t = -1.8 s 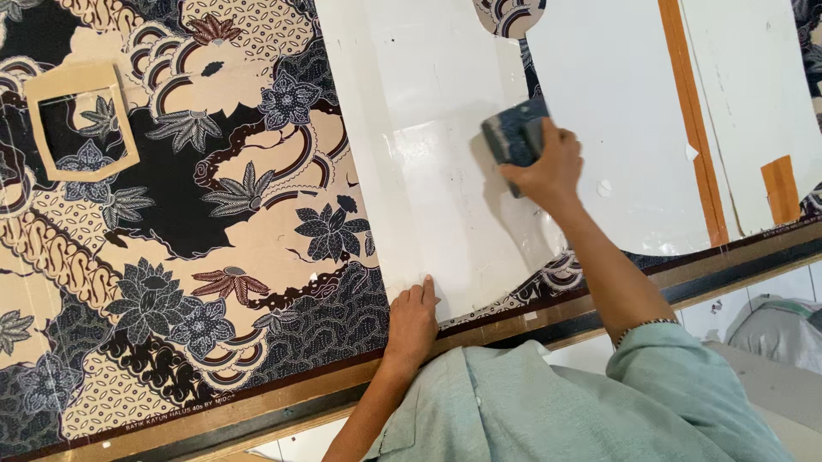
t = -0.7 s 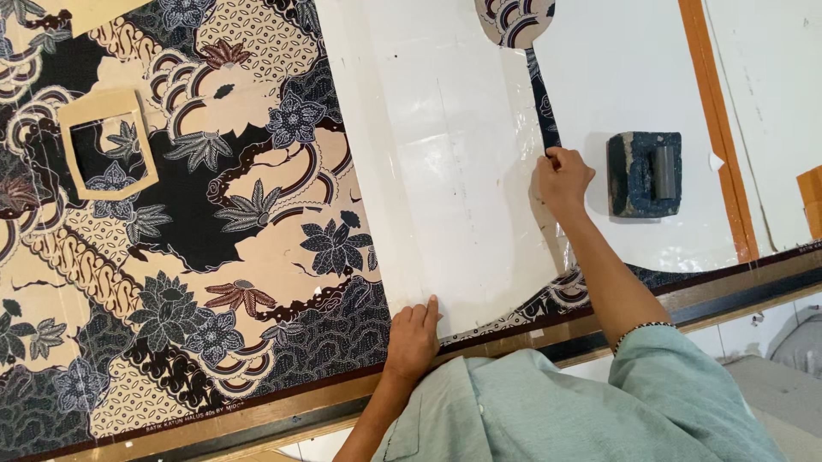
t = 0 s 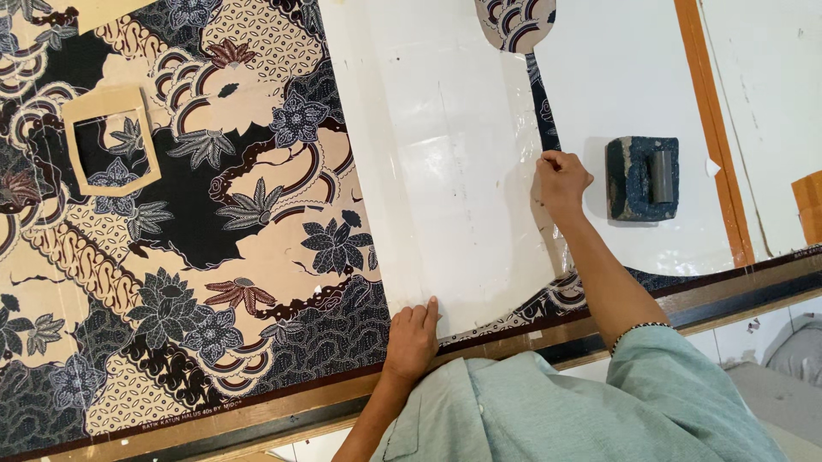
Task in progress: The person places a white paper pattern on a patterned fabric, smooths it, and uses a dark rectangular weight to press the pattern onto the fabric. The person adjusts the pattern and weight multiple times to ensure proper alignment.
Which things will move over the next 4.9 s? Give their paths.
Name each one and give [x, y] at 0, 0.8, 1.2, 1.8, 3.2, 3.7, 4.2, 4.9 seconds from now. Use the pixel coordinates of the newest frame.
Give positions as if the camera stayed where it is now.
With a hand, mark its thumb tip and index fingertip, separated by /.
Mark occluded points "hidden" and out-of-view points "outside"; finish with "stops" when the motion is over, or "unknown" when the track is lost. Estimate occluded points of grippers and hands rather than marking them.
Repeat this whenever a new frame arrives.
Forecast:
dark rectangular weight with handle: [642, 178] [647, 174] [641, 171] [456, 144] [441, 173] stops
white paper shirt-front pattern: [448, 155] [432, 161] stops
white tailor's chalk: hidden hidden hidden hidden hidden [475, 338] [490, 344] [519, 182]
left hand: [435, 321]/[435, 298] [436, 320]/[435, 297] [437, 321]/[436, 298] [439, 324]/[439, 300] [454, 329]/[453, 299] [471, 349]/[474, 342] [485, 359]/[483, 356] [360, 179]/[356, 165]
right hand: [540, 162]/[541, 162] [592, 162]/[623, 141] [609, 192]/[675, 144] [452, 184]/[470, 116] [463, 357]/[455, 340] [481, 344]/[475, 335] [497, 348]/[490, 338] [519, 181]/[521, 174]

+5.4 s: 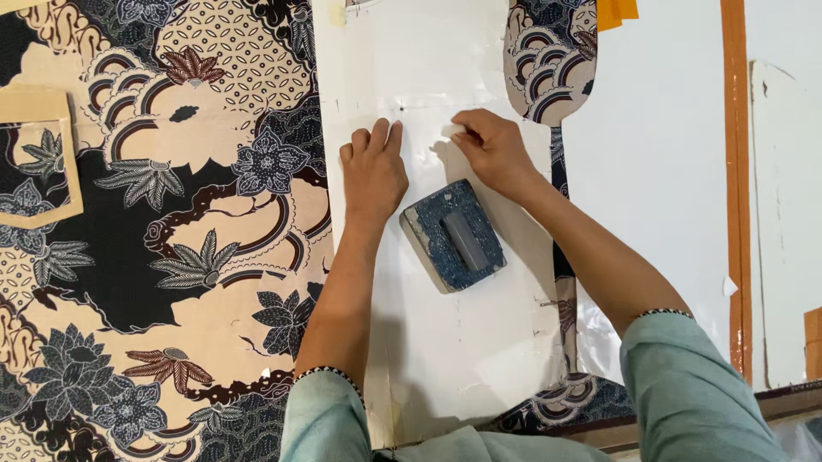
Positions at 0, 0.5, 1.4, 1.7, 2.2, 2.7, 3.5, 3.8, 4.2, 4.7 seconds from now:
white tailor's chalk: [453, 130] [408, 105] [402, 111] [485, 98] [555, 319] [589, 365] [616, 395] [628, 388] [615, 378] [606, 361]
left hand: [391, 157]/[396, 126] [397, 156]/[398, 124] [398, 155]/[398, 125] [394, 156]/[397, 124] [394, 148]/[401, 118] [420, 278]/[425, 256] [504, 355]/[513, 338] [485, 366]/[494, 349] [463, 380]/[472, 363] [483, 374]/[491, 362]
right hand: [457, 137]/[458, 123] [414, 107]/[409, 96] [411, 112]/[404, 103] [483, 107]/[484, 96] [563, 327]/[560, 314] [584, 384]/[589, 362] [607, 392]/[614, 391] [621, 386]/[624, 387] [608, 382]/[613, 375] [607, 365]/[605, 358]

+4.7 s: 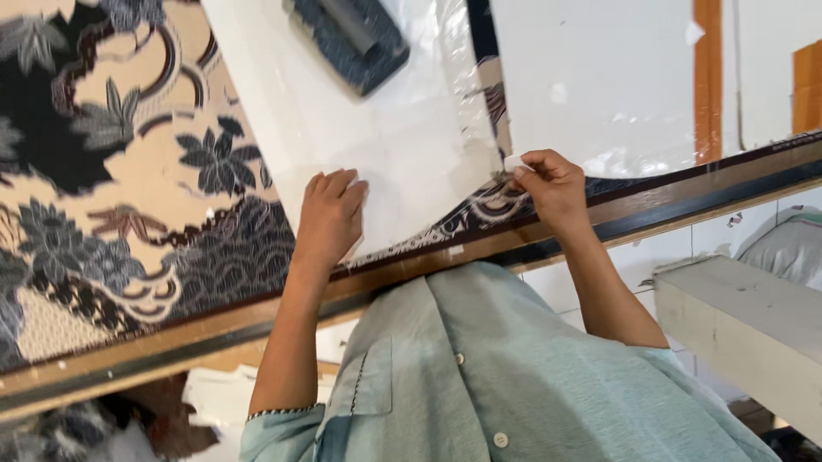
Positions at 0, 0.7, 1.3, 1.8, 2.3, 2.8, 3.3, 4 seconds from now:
white tailor's chalk: [516, 164] outside outside outside [473, 44] [451, 11] [489, 152] [484, 115]
left hand: [361, 196]/[366, 182] [423, 21]/outside [416, 34]/outside [419, 35]/outside [418, 22]/outside [450, 116]/[443, 40] [454, 121]/[445, 42] [481, 175]/[467, 113]
right hand: [517, 168]/[516, 161] outside outside outside [476, 59]/[473, 53] [456, 21]/[457, 23] [490, 157]/[489, 154] [491, 135]/[490, 129]

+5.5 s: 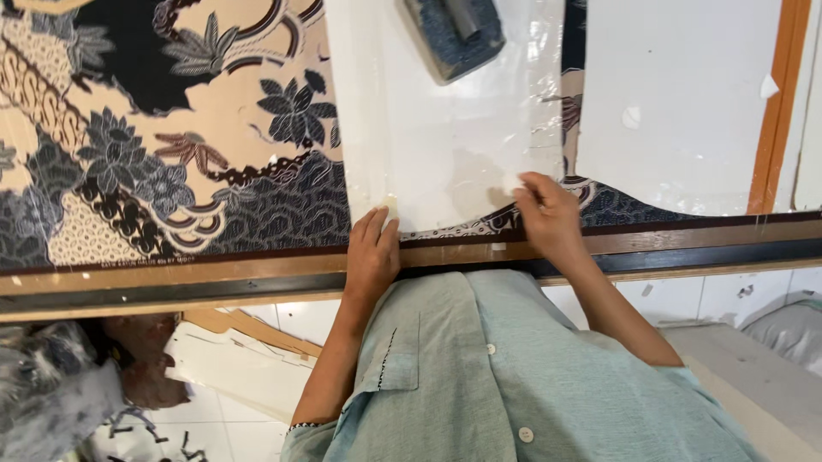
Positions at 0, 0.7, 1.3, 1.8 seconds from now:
white tailor's chalk: [523, 189] [445, 254] [516, 151] [469, 53]
left hand: [393, 235]/[393, 220] [353, 236]/[359, 224] [306, 82]/[305, 59] outside
right hand: [518, 191]/[521, 182] [448, 262]/[452, 261] [504, 162]/[515, 144] [466, 67]/[480, 45]

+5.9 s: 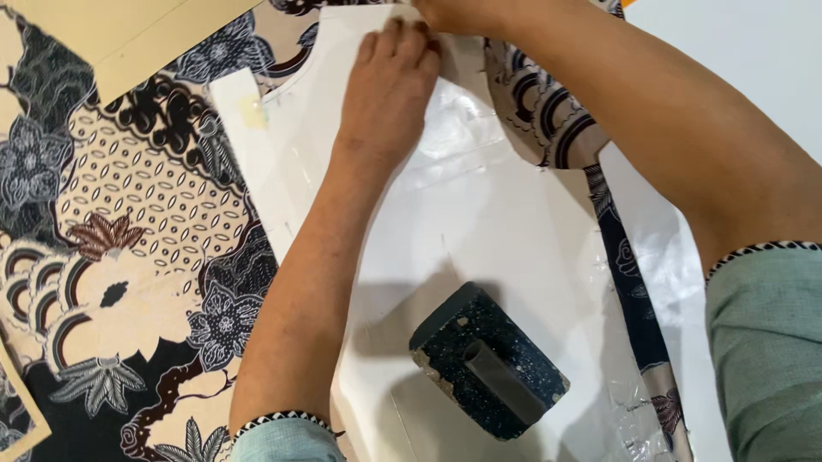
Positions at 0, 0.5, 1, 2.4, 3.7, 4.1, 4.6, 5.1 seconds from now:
white tailor's chalk: hidden hidden hidden hidden [513, 112] [475, 104] [480, 132] [520, 151]
left hand: [412, 76]/[431, 39] [426, 76]/[448, 49] [422, 61]/[444, 34] [440, 48]/[451, 1] [462, 95]/[452, 91] [469, 181]/[473, 161] [459, 174]/[471, 151] [462, 185]/[501, 172]

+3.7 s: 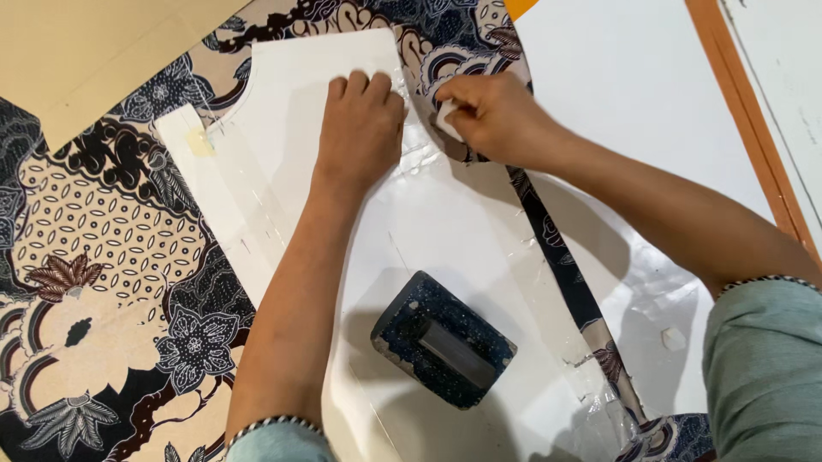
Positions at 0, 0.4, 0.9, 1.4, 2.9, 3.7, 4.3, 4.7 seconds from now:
white tailor's chalk: [448, 117] [417, 116] [426, 140] [463, 151] [585, 357] [586, 378] outside hidden
left hand: [404, 109]/[395, 107] [422, 184]/[422, 165] [412, 179]/[419, 157] [417, 189]/[451, 172] [399, 198]/[443, 171] outside/[387, 460] outside outside
right hand: [449, 114]/[441, 98] [417, 114]/[423, 109] [441, 158]/[456, 164] [466, 153]/[457, 144] [593, 366]/[582, 366] [578, 378]/[575, 371] outside outside/[441, 416]

